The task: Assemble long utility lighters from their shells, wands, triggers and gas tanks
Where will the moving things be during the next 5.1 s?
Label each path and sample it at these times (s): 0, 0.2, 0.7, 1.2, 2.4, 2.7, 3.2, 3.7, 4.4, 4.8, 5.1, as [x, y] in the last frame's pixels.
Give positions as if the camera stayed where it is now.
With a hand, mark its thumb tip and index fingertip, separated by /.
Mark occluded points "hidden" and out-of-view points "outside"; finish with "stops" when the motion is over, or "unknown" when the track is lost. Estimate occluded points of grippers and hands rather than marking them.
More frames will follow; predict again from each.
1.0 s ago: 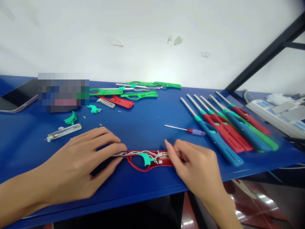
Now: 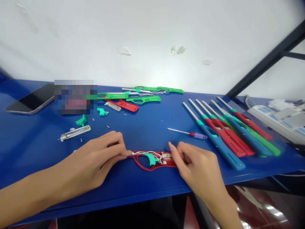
red lighter shell half: [126, 106] [126, 106] [126, 106] [126, 106] [133, 106] [151, 128] [148, 123] [151, 132] stops
left hand: [122, 150]/[129, 159] [122, 148]/[130, 157] [123, 150]/[133, 155] [108, 136]/[121, 137] [124, 110]/[128, 110] [134, 126]/[151, 122] [135, 131]/[152, 116] [145, 143]/[154, 122] [143, 140]/[155, 123] [143, 140]/[156, 124] [141, 138]/[154, 121]
right hand: [172, 146]/[187, 165] [172, 147]/[187, 165] [172, 146]/[187, 164] [184, 144]/[198, 166] [190, 144]/[201, 170] [178, 152]/[176, 141] [179, 159]/[173, 148] [174, 168]/[164, 157] [171, 172]/[161, 158] [172, 171]/[160, 156] [187, 166]/[175, 157]

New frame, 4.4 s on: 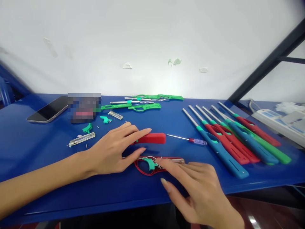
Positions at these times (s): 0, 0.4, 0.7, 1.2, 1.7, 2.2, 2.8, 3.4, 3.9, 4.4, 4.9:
red lighter shell half: [149, 139] [149, 138] [149, 138] [158, 154] [164, 149] [164, 160] [163, 163] stops
left hand: [142, 146]/[152, 130] [141, 146]/[153, 130] [139, 144]/[150, 128] [140, 152]/[157, 146] [139, 154]/[146, 139] [139, 167]/[147, 152] [140, 169]/[148, 155] [138, 167]/[147, 155] [138, 166]/[147, 155] [138, 163]/[147, 161] [135, 163]/[144, 159]
right hand: [167, 177]/[157, 163] [168, 176]/[156, 161] [182, 171]/[169, 161] [178, 158]/[165, 149] [187, 158]/[183, 139] [187, 166]/[179, 150] [187, 171]/[178, 152] [182, 170]/[176, 154] [181, 169]/[175, 153] [180, 166]/[174, 154] [180, 166]/[175, 156]

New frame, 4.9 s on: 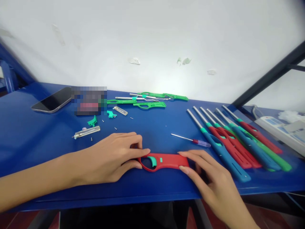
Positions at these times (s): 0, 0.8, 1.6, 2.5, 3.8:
red utility lighter body with metal wand: [154, 162] [156, 159] [158, 161] [180, 149] [171, 163]
red lighter shell half: [165, 161] [167, 159] [165, 161] [189, 156] [181, 166]
left hand: [140, 159]/[150, 156] [142, 151]/[153, 149] [149, 160]/[154, 153] unknown
right hand: [184, 166]/[180, 155] [183, 168]/[181, 157] [172, 170]/[165, 156] [186, 160]/[179, 159] [179, 172]/[172, 174]

